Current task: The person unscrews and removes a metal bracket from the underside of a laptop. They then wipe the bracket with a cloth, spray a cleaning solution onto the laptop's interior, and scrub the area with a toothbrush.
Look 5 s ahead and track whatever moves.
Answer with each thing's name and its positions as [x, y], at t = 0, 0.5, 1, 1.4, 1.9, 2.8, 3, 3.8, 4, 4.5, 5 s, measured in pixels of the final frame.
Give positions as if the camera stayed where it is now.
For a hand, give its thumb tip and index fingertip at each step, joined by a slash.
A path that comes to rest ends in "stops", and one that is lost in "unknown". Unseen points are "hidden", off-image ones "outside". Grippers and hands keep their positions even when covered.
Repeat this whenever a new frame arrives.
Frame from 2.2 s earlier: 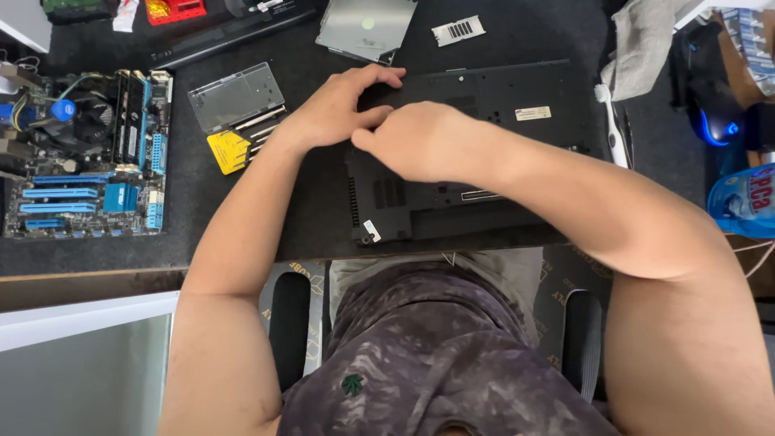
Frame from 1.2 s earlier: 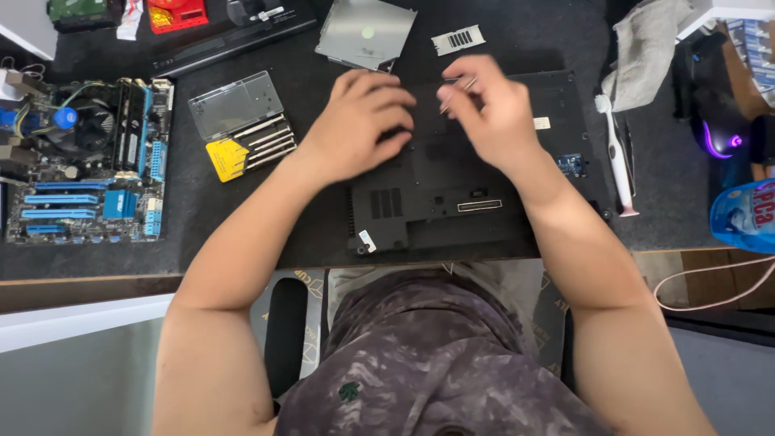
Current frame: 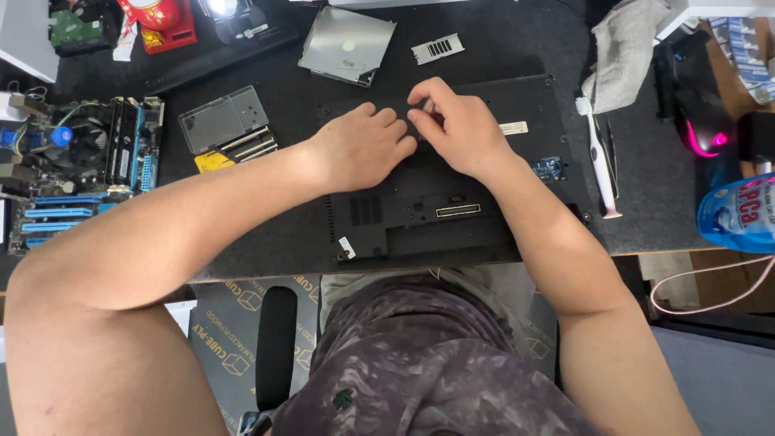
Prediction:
left hand: [392, 147]/[391, 149] [391, 149]/[397, 148] [393, 156]/[394, 138] [397, 158]/[395, 137] [400, 145]/[397, 144] [403, 148]/[396, 146] [399, 144]/[392, 144] [396, 151]/[395, 145] [393, 156]/[393, 142] [380, 119]/[374, 113] [390, 139]/[383, 114]
right hand: [416, 114]/[416, 104] [416, 116]/[413, 103] [417, 115]/[413, 102] [417, 116]/[412, 102] [421, 117]/[412, 102] [422, 118]/[412, 101] [421, 117]/[411, 101] [421, 116]/[412, 100] [419, 115]/[411, 100] [408, 128]/[390, 107] [401, 136]/[386, 114]

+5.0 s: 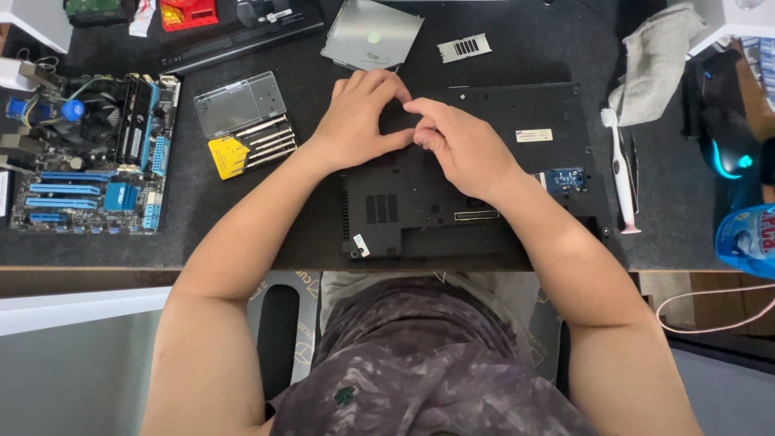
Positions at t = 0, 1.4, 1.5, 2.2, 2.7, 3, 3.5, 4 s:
right hand: [425, 132]/[410, 109] [410, 137]/[385, 87] [409, 138]/[379, 84] [408, 139]/[394, 123] [406, 136]/[399, 116] [405, 135]/[397, 118] [398, 145]/[400, 124] [410, 135]/[387, 116]

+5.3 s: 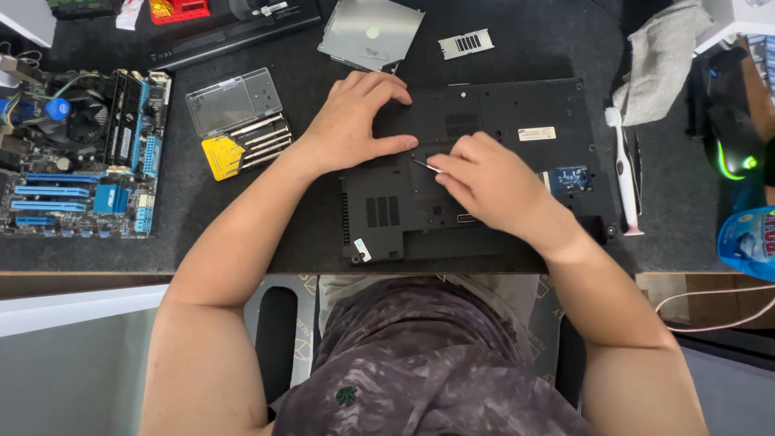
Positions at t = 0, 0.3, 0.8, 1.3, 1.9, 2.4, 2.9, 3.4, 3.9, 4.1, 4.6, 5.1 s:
left hand: [413, 143]/[407, 105] [413, 143]/[408, 105] [412, 143]/[408, 105] [411, 148]/[410, 105] [410, 150]/[410, 105] [410, 150]/[411, 105] [410, 149]/[410, 106] [410, 150]/[410, 105] [410, 143]/[411, 110] [401, 153]/[408, 133] stops

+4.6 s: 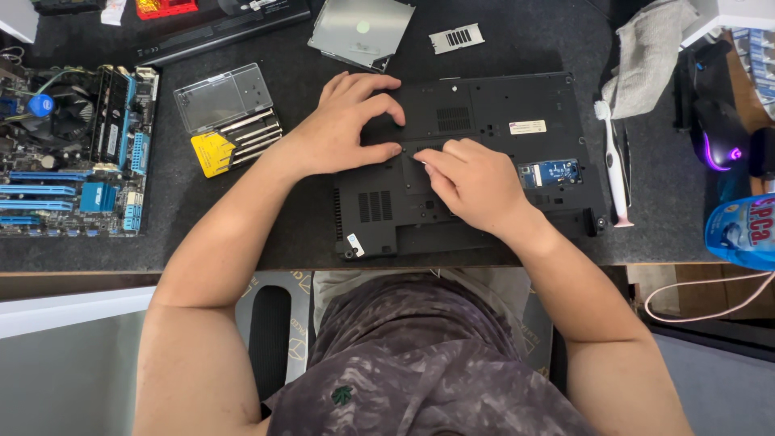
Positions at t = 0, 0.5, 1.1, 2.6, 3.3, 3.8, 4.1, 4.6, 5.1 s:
vented metal cover bracket, black outside and silver inside: [432, 171] [433, 170] [435, 163] [446, 93] [431, 122] [431, 124] [425, 119] [409, 114] [393, 69]
grey cleaning cloth: [645, 57] [645, 57] [645, 57] [645, 57] [645, 57] [645, 57] [645, 57] [643, 39] [566, 32]
left hand: [396, 151]/[398, 127] [396, 150]/[398, 128] [400, 152]/[407, 135] [404, 99]/[399, 116] [414, 109]/[433, 103] [401, 91]/[445, 99] [400, 85]/[439, 71] [377, 76]/[413, 74] [328, 27]/outside
right hand: [434, 164]/[420, 156] [427, 164]/[416, 152] [434, 156]/[422, 141] [476, 127]/[475, 98] [469, 127]/[457, 111] [466, 124]/[456, 109] [539, 72]/[537, 49] [615, 61]/[674, 22] outside

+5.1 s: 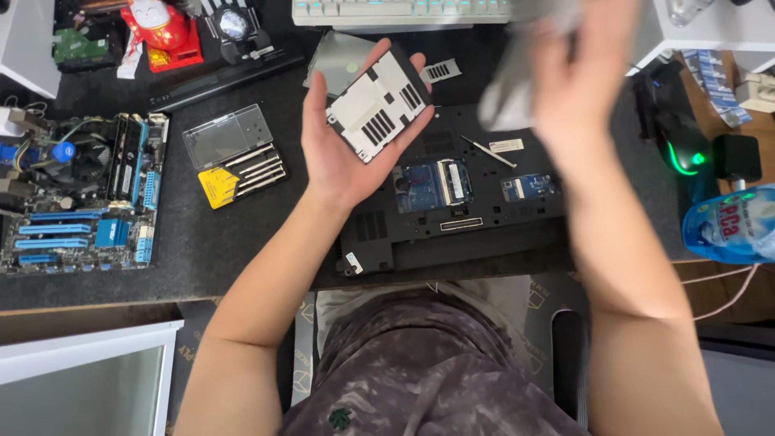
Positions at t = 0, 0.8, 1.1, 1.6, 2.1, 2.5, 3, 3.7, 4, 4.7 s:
vented metal cover bracket, black outside and silver inside: [378, 104] [381, 119] [375, 118] [369, 113] [380, 111] [370, 117] [379, 114] [368, 109] [386, 115] [402, 122]
grey cleaning cloth: [521, 67] [410, 73] [400, 81] [379, 118] [447, 92] [395, 122] [393, 155] [403, 131] [388, 150] [632, 109]
left hand: [320, 74]/[386, 44] [332, 73]/[383, 43] [322, 81]/[372, 45] [313, 82]/[364, 47] [316, 78]/[376, 44] [312, 82]/[371, 48] [320, 81]/[381, 49] [309, 82]/[370, 48] [320, 81]/[394, 52] [333, 75]/[414, 64]
right hand: [555, 20]/outside [413, 83]/[402, 61] [396, 104]/[389, 84] [381, 133]/[372, 117] [457, 69]/[452, 46] [396, 122]/[381, 103] [394, 140]/[376, 123] [402, 113]/[393, 93] [391, 131]/[372, 107] [643, 48]/[643, 48]

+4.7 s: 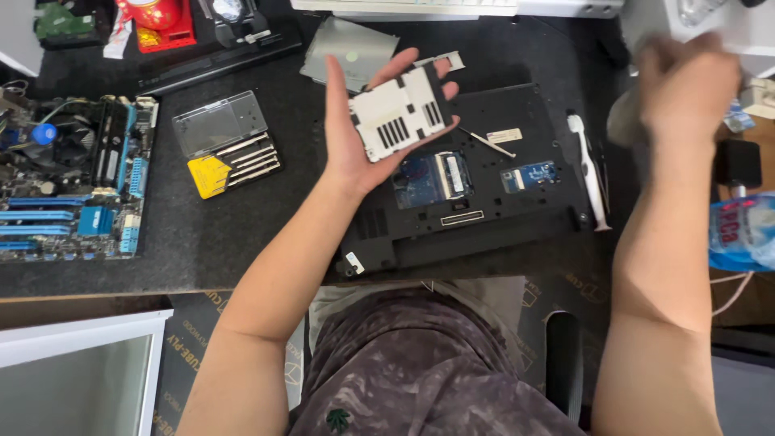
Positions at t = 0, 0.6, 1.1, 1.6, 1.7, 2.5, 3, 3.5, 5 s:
vented metal cover bracket, black outside and silver inside: [401, 113] [394, 105] [390, 105] [410, 121] [413, 124] [427, 149] [426, 149] [423, 148] [416, 138]
grey cleaning cloth: [636, 107] [629, 121] stops
left hand: [330, 61]/[415, 52] [322, 59]/[403, 51] [317, 62]/[398, 50] [321, 78]/[431, 50] [326, 85]/[436, 54] [345, 111]/[460, 83] [347, 110]/[459, 84] [348, 106]/[459, 85] [339, 96]/[440, 80]
right hand: [650, 44]/[649, 44] [525, 154]/[529, 152] [511, 164]/[509, 154] [519, 161]/[518, 157] [521, 158]/[521, 157] [533, 151]/[532, 148] [532, 155]/[530, 149] [535, 156]/[530, 153] [685, 213]/[688, 213]

